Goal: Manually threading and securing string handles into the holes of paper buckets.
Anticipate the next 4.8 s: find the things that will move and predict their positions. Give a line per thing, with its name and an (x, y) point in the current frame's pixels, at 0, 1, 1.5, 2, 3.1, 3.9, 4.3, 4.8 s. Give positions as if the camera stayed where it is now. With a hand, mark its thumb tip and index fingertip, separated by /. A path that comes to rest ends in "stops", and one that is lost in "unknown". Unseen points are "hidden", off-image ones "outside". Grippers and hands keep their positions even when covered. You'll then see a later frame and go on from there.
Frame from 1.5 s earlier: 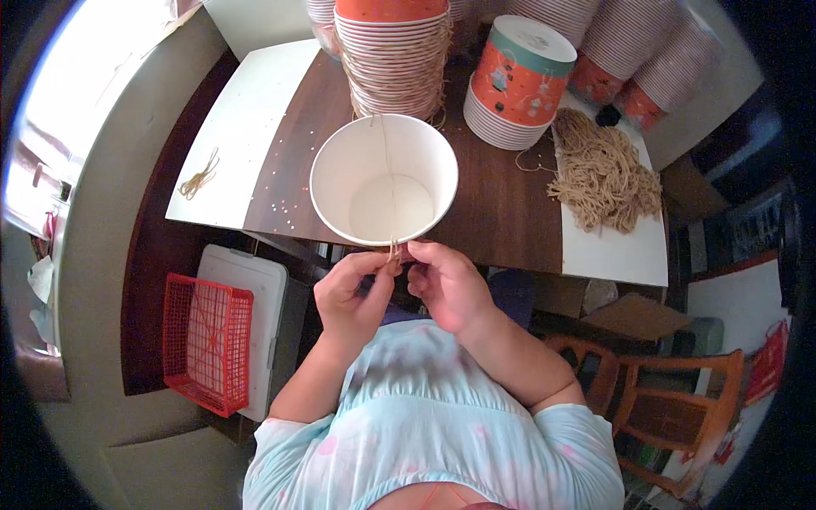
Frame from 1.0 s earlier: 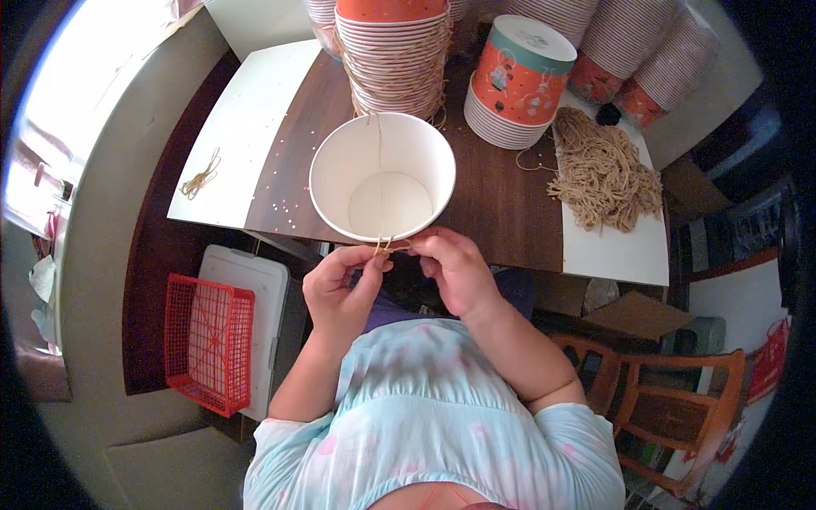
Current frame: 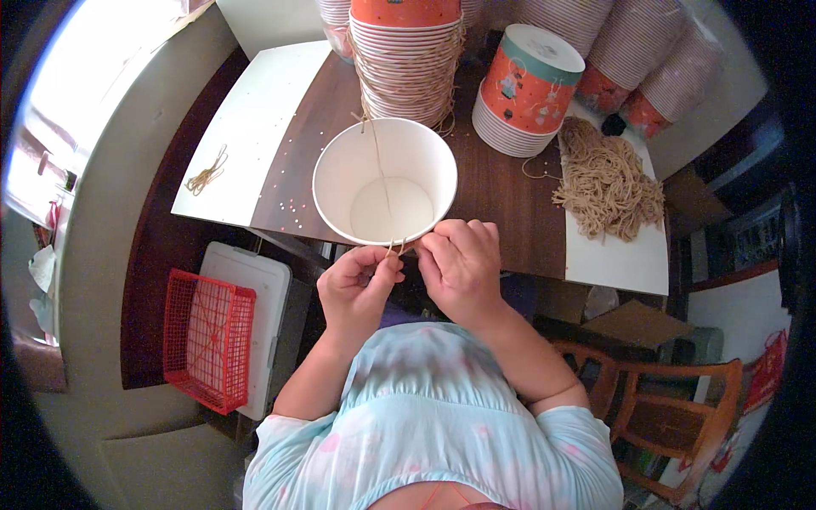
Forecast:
orange and teal paper bucket: (385, 182) (377, 184) (380, 194) (322, 45) outside stops
orange and teal paper bucket: (532, 79) (532, 79) (532, 79) (532, 79) (531, 73) (563, 24) (580, 2) (491, 137)
tan twine string: (385, 191) (386, 215) (461, 294) (425, 229) hidden hidden hidden hidden
left hand: (390, 258)/(390, 253) (378, 240)/(374, 245) (439, 311)/(441, 305) (281, 143)/(229, 69) (454, 132)/(466, 83) outside outside outside/(587, 457)
right hand: (420, 254)/(425, 247) (393, 266)/(400, 257) (415, 159)/(420, 139) (488, 68)/outside (537, 69)/(553, 54) (588, 19)/(600, 10) outside (559, 183)/(542, 171)

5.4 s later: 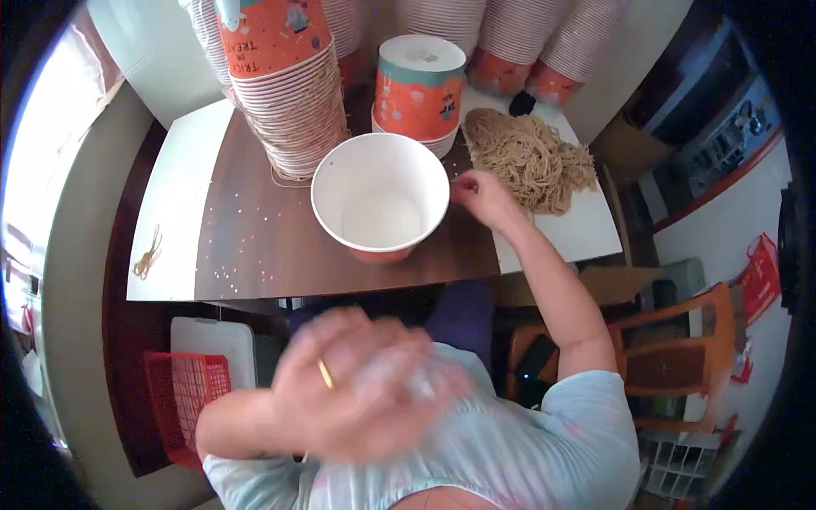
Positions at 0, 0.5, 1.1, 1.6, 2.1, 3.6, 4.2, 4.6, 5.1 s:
orange and teal paper bucket: (380, 196) (367, 202) (364, 218) (364, 218) (364, 218) (364, 218) (364, 209) stops
tan twine string: (460, 186) (437, 165) (340, 88) (344, 156) (366, 220) (307, 250) (411, 178) (405, 172) (405, 169)
left hand: (423, 389)/(450, 365) (351, 266)/(362, 236) (319, 131)/(370, 128) (339, 155)/(363, 156) (362, 224)/(370, 227) (319, 254)/(312, 245) (298, 211)/(300, 198) stops
right hand: (449, 196)/(453, 192) (461, 121)/(460, 129) (388, 82)/(398, 91) (393, 141)/(405, 148) (394, 217)/(368, 144) (355, 238)/(357, 227) (321, 197)/(326, 197) (318, 199)/(321, 200) (315, 202)/(319, 203)

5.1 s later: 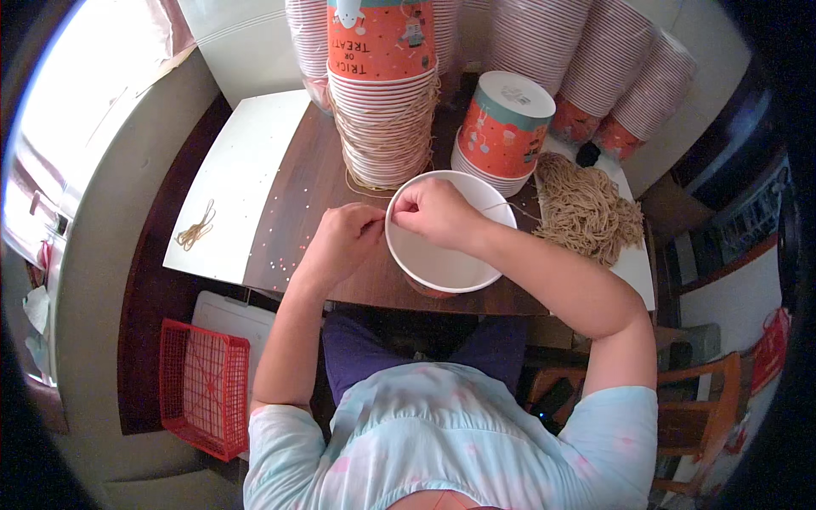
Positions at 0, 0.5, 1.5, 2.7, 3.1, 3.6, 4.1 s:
orange and teal paper bucket: (450, 235) (448, 215) (440, 221) (409, 216) (416, 218) (410, 213) (427, 209)
tan twine string: (497, 205) (411, 232) (419, 284) (422, 280) (411, 280) (413, 274) (416, 272)
left hand: (380, 226)/(385, 214) (370, 238)/(381, 240) (417, 315)/(414, 305) (419, 293)/(420, 291) (407, 291)/(409, 292) (407, 282)/(414, 283) (408, 284)/(411, 284)
right hand: (397, 216)/(399, 218) (445, 273)/(442, 215) (417, 304)/(420, 296) (432, 283)/(429, 276) (414, 288)/(401, 282) (421, 279)/(406, 274) (420, 277)/(415, 279)

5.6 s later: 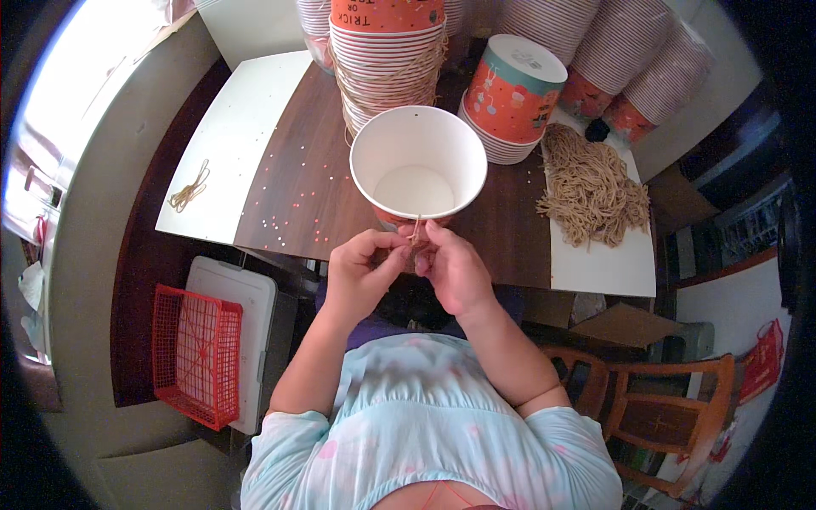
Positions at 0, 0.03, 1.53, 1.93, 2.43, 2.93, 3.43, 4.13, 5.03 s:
orange and teal paper bucket: (418, 167) (418, 167) (401, 166) (394, 181) (339, 206) (366, 190) (466, 195) (458, 188) (458, 188)
tan twine string: (414, 236) (416, 236) (405, 237) (412, 265) (403, 269) (427, 289) (415, 275) (434, 229) (529, 226)
left hand: (403, 248)/(401, 240) (403, 248)/(401, 241) (393, 263)/(396, 264) (412, 297)/(409, 300) (399, 292)/(397, 294) (427, 346)/(428, 345) (320, 311)/(327, 308) (403, 250)/(411, 268) (411, 237)/(426, 264)
right hand: (429, 225)/(413, 226) (428, 223)/(412, 225) (434, 244)/(446, 218) (417, 234)/(419, 227) (405, 272)/(404, 256) (418, 244)/(418, 235) (529, 235)/(533, 226) (465, 211)/(461, 210) (434, 257)/(430, 243)

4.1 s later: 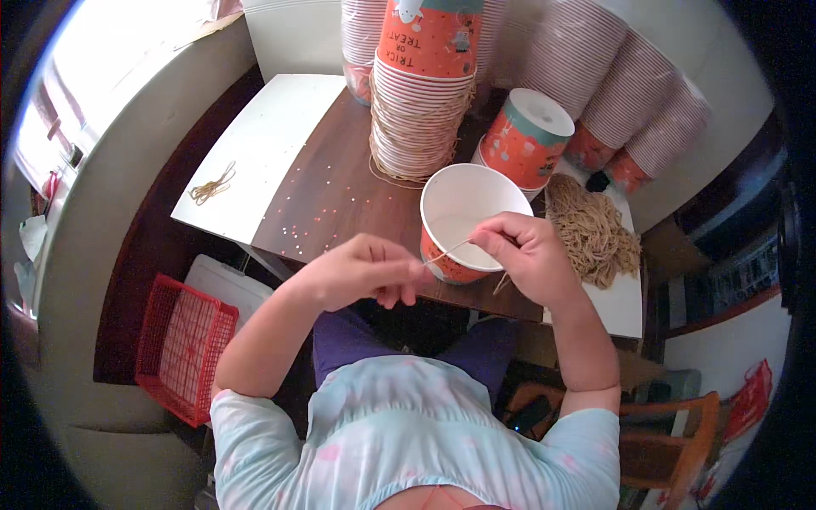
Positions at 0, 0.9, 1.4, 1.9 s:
tan twine string: (450, 250) (530, 253) (525, 254) (499, 275)
left hand: (422, 265)/(425, 283) (430, 254)/(439, 280) (436, 275)/(435, 283) (434, 177)/(429, 159)
right hand: (478, 236)/(473, 237) (447, 274)/(445, 261) (448, 279)/(450, 272) (460, 197)/(461, 199)

